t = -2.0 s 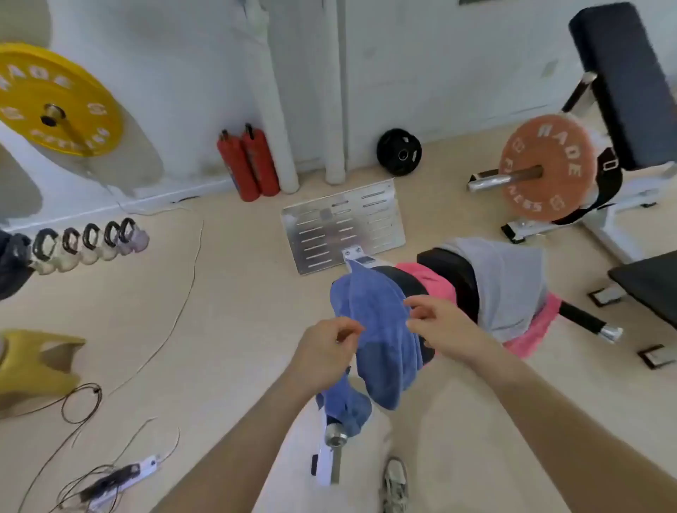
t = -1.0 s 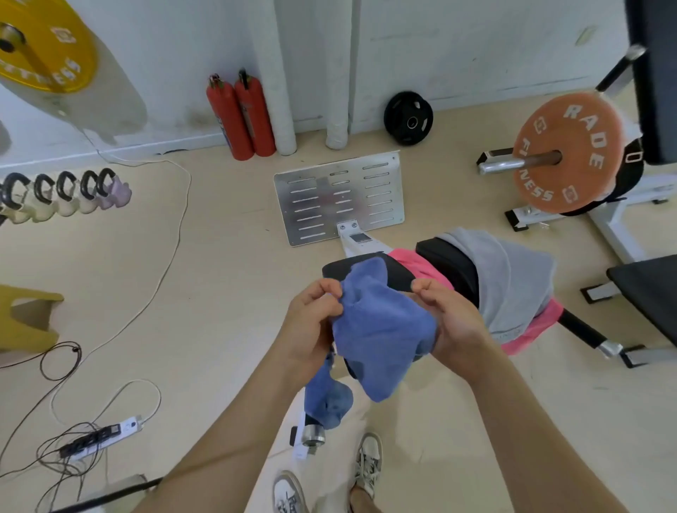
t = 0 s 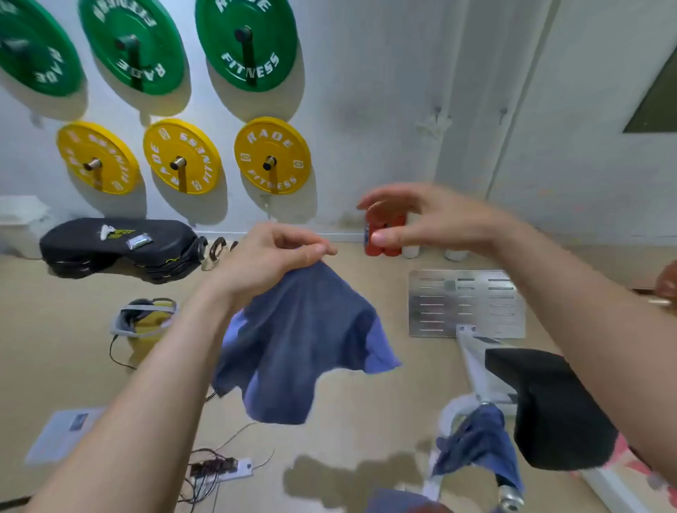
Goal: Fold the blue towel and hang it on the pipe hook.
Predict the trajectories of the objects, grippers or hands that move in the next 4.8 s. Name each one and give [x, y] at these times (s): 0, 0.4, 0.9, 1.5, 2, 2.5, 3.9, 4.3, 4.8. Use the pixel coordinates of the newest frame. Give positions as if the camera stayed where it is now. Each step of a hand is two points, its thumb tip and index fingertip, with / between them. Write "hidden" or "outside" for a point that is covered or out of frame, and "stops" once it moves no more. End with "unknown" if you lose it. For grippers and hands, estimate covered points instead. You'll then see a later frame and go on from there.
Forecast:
blue towel: [301, 338] [329, 294] [443, 216] [541, 182] [514, 328] [511, 308] [398, 263] [374, 264] [467, 293]
left hand: [326, 250]/[334, 254] [327, 195]/[338, 196] [375, 243]/[363, 249] [484, 172]/[485, 179] [514, 313]/[507, 316] [527, 292]/[527, 297] [401, 225]/[398, 236] [392, 241]/[398, 241] [476, 249]/[481, 243]
right hand: [371, 238]/[360, 214] [345, 236]/[344, 248] [491, 165]/[485, 175] [635, 175]/[623, 183] [540, 346]/[536, 340] [510, 332]/[518, 333] [405, 244]/[403, 239] [393, 228]/[392, 253] [482, 252]/[469, 245]

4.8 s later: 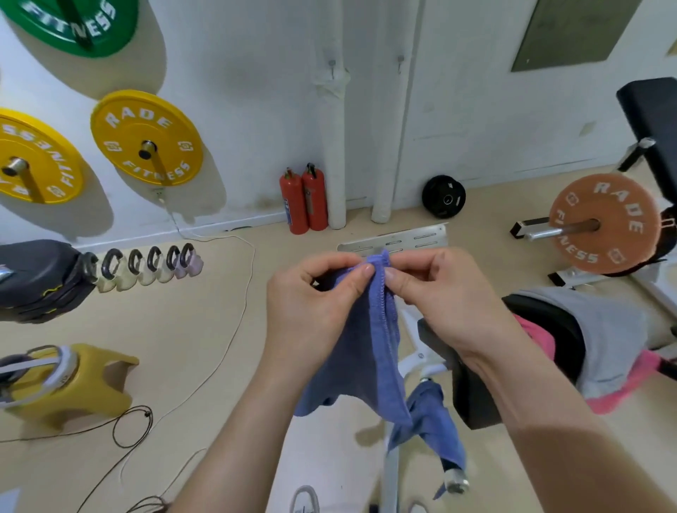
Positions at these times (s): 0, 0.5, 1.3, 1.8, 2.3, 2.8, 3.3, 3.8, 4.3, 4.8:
blue towel: [362, 344] [467, 378] [401, 355] [491, 286] [490, 232] [475, 325] [475, 339] [483, 336] [524, 304] [518, 301]
left hand: [369, 269]/[372, 263] [463, 260]/[470, 257] [437, 306]/[403, 321] [425, 301]/[410, 305] [421, 208]/[423, 195] [412, 341]/[414, 351] [413, 372]/[412, 364] [419, 373]/[421, 368] [499, 277]/[519, 275] [503, 320]/[515, 327]
right hand: [378, 271]/[359, 267] [471, 269]/[442, 268] [459, 225]/[445, 237] [571, 203]/[574, 215] [574, 179]/[567, 189] [541, 340]/[542, 340] [537, 366]/[528, 363] [532, 335]/[542, 337] [515, 275]/[516, 261] [554, 259]/[570, 250]

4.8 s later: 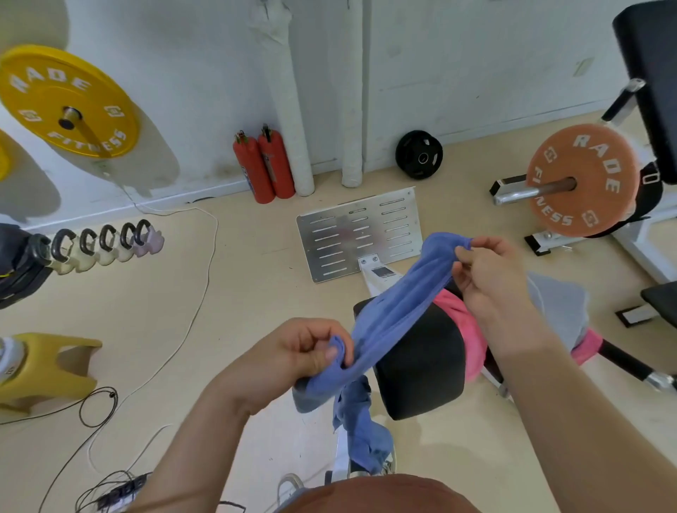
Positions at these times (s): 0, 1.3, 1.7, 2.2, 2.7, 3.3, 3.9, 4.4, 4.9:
blue towel: [389, 315] [369, 324] [356, 335] [357, 311] [334, 308] [343, 323] [316, 302] [375, 308] [393, 203]
left hand: [347, 352]/[352, 365] [377, 295]/[372, 272] [375, 296]/[376, 281] [356, 283]/[363, 266] [333, 264]/[337, 249] [333, 276]/[335, 256] [272, 259]/[281, 236] [314, 276]/[313, 267] [346, 244]/[352, 232]
right hand: [458, 254]/[471, 244] [385, 275]/[377, 262] [372, 271]/[371, 257] [363, 266]/[372, 256] [414, 283]/[372, 289] [390, 322]/[372, 331] [377, 294]/[391, 290] [414, 252]/[423, 244] [458, 210]/[451, 199]

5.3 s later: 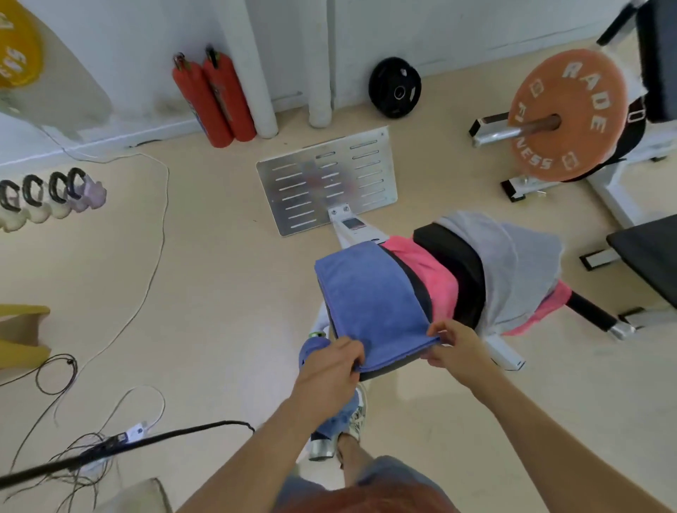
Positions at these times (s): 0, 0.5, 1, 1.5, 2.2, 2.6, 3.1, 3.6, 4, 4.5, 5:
blue towel: [372, 305] [371, 309] [373, 306] [376, 307] [378, 309] [371, 304] [378, 302] [307, 291] [179, 341] outside outside
left hand: [350, 364]/[357, 363] [355, 370]/[367, 369] [391, 381]/[406, 329] [395, 357]/[412, 344] [372, 271]/[367, 276] [366, 278]/[359, 277] [368, 306]/[361, 298] [274, 293]/[276, 283] [167, 287]/[172, 278] outside outside
right hand: [429, 355]/[426, 341] [410, 365]/[406, 355] [422, 358]/[414, 354] [444, 341]/[416, 304] [393, 301]/[408, 316] [395, 292]/[408, 304] [387, 290]/[379, 270] [309, 258]/[299, 252] [144, 281]/[128, 295] outside outside

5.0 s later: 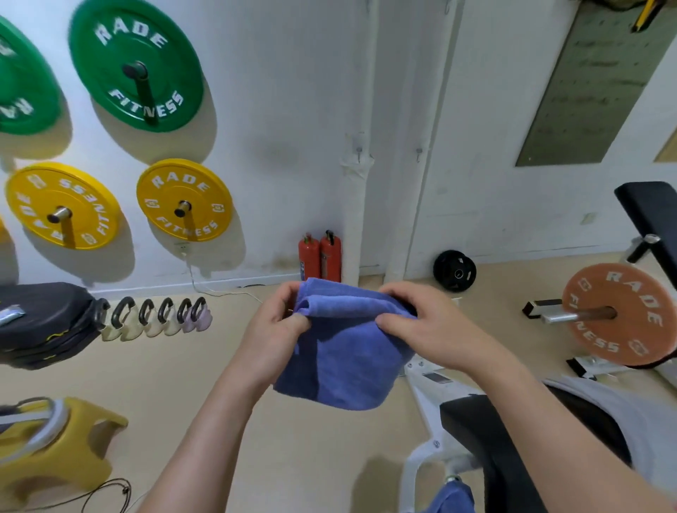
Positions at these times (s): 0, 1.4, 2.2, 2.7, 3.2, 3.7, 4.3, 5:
blue towel: [344, 344] [355, 220] [340, 180] [367, 165] [360, 169] [357, 174] [361, 185] [360, 186]
left hand: [309, 311]/[326, 292] [357, 173]/[356, 178] [344, 136]/[344, 145] [366, 128]/[369, 131] [353, 146]/[354, 144] [350, 150]/[353, 147] [353, 158]/[352, 161] [354, 164]/[358, 161]
right hand: [380, 316]/[369, 314] [356, 174]/[357, 173] [343, 138]/[345, 144] [370, 125]/[361, 132] [363, 145]/[365, 144] [362, 151]/[363, 150] [363, 162]/[366, 163] [357, 165]/[359, 171]

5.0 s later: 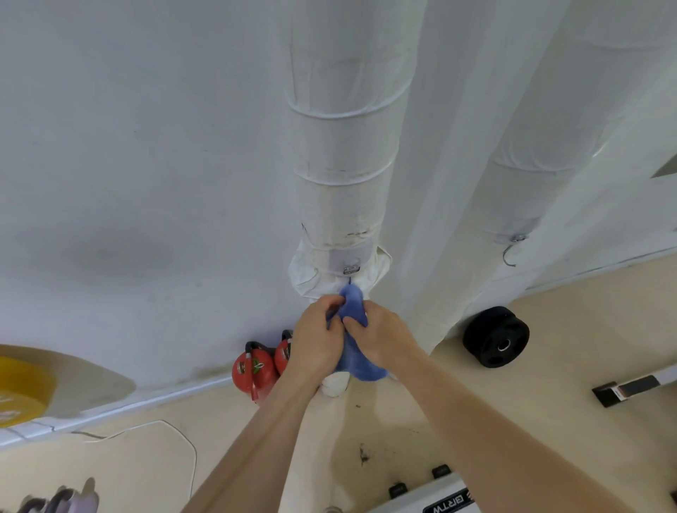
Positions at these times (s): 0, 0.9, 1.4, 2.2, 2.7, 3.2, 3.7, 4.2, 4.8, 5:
left hand: [336, 317]/[348, 301] outside outside unknown
right hand: [348, 314]/[353, 315] outside outside unknown

